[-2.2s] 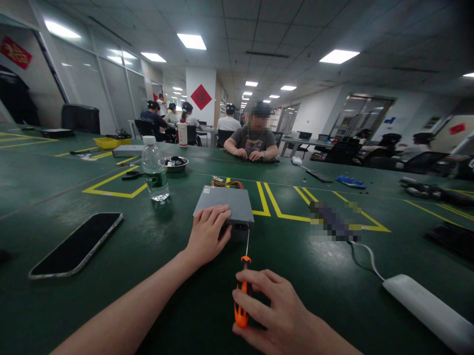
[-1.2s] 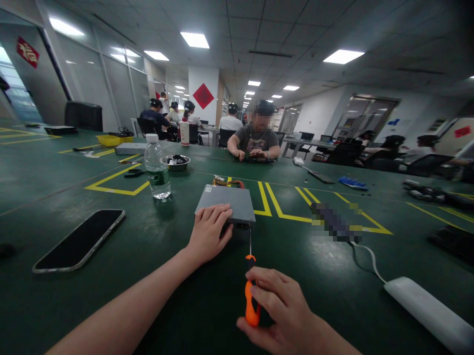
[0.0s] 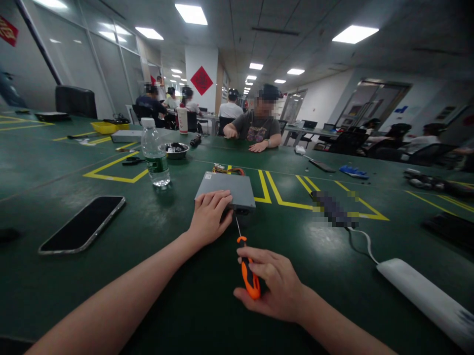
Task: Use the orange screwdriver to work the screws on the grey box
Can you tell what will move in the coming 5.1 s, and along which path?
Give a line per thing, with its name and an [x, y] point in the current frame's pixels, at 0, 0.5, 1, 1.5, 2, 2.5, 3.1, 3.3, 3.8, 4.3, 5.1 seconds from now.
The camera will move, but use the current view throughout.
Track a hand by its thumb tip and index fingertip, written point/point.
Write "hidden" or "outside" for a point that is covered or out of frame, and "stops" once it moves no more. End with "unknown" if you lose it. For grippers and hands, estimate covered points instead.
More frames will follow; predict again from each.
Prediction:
orange and black screwdriver: [246, 260] [231, 264] [231, 264] [239, 263] [242, 262] [242, 262] stops
right hand: [240, 299]/[249, 279] [227, 306]/[223, 276] [232, 302]/[227, 279] [237, 302]/[233, 281] [238, 300]/[239, 279] [237, 305]/[241, 280] [238, 310]/[231, 275] [234, 309]/[229, 280] [235, 309]/[233, 284] [235, 312]/[235, 279] [236, 308]/[230, 279]

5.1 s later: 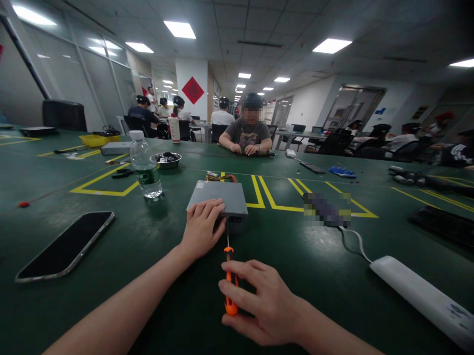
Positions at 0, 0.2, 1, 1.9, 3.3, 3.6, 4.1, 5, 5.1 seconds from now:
right hand: [228, 320]/[222, 290] [228, 327]/[231, 283] [232, 315]/[234, 283] [235, 316]/[235, 281] [230, 318]/[234, 286] [228, 317]/[219, 288] [227, 308]/[233, 290] [231, 274]/[235, 261] [228, 282]/[227, 267]

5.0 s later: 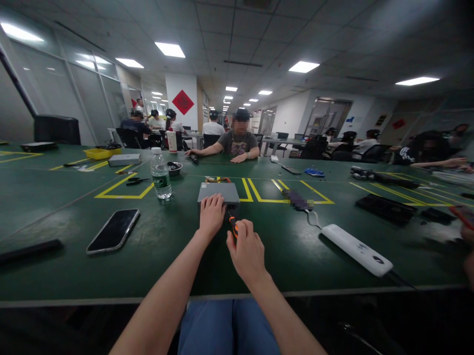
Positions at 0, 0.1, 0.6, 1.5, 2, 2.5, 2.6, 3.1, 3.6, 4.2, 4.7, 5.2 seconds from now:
orange and black screwdriver: [234, 226] [231, 227] [231, 227] [230, 232] [238, 222] [233, 229] [235, 227] [251, 223] [250, 221] [244, 225] stops
right hand: [233, 230]/[235, 225] [232, 235]/[230, 230] [232, 233]/[229, 229] [227, 247]/[227, 232] [237, 241]/[235, 226] [236, 236]/[231, 234] [234, 234]/[234, 235] [250, 229]/[252, 228] [249, 226]/[249, 224] [240, 240]/[242, 234] [244, 241]/[244, 230] [241, 243]/[244, 229]

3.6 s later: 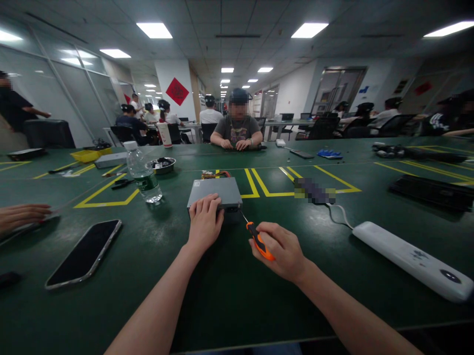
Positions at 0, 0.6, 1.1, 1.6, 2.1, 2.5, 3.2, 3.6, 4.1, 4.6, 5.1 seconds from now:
orange and black screwdriver: [255, 235] [247, 241] [249, 240] [247, 240] [247, 242] [245, 242] stops
right hand: [255, 241]/[254, 240] [242, 265]/[245, 255] [248, 267]/[247, 250] [244, 273]/[246, 249] [241, 283]/[245, 250] [241, 278]/[242, 252] [244, 276]/[240, 252] [240, 281]/[243, 253] [240, 280]/[237, 253] [241, 275]/[234, 255] [239, 274]/[234, 253]

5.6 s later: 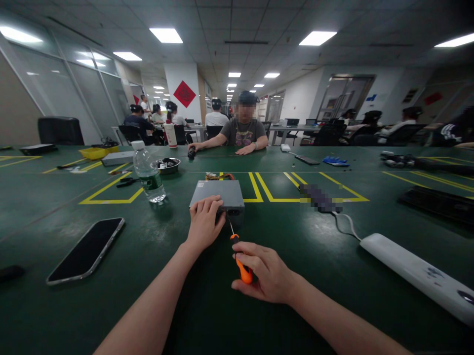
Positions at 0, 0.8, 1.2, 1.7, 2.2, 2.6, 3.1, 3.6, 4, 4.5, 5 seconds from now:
orange and black screwdriver: [238, 250] [230, 253] stops
right hand: [236, 289]/[236, 261] [230, 289]/[221, 266] [231, 288]/[226, 261] [231, 288]/[221, 264] [230, 288]/[222, 266] [229, 290]/[218, 270] [227, 290]/[218, 268] [228, 291]/[222, 267] [227, 290]/[217, 271] [229, 288]/[221, 269] [227, 290]/[224, 268]

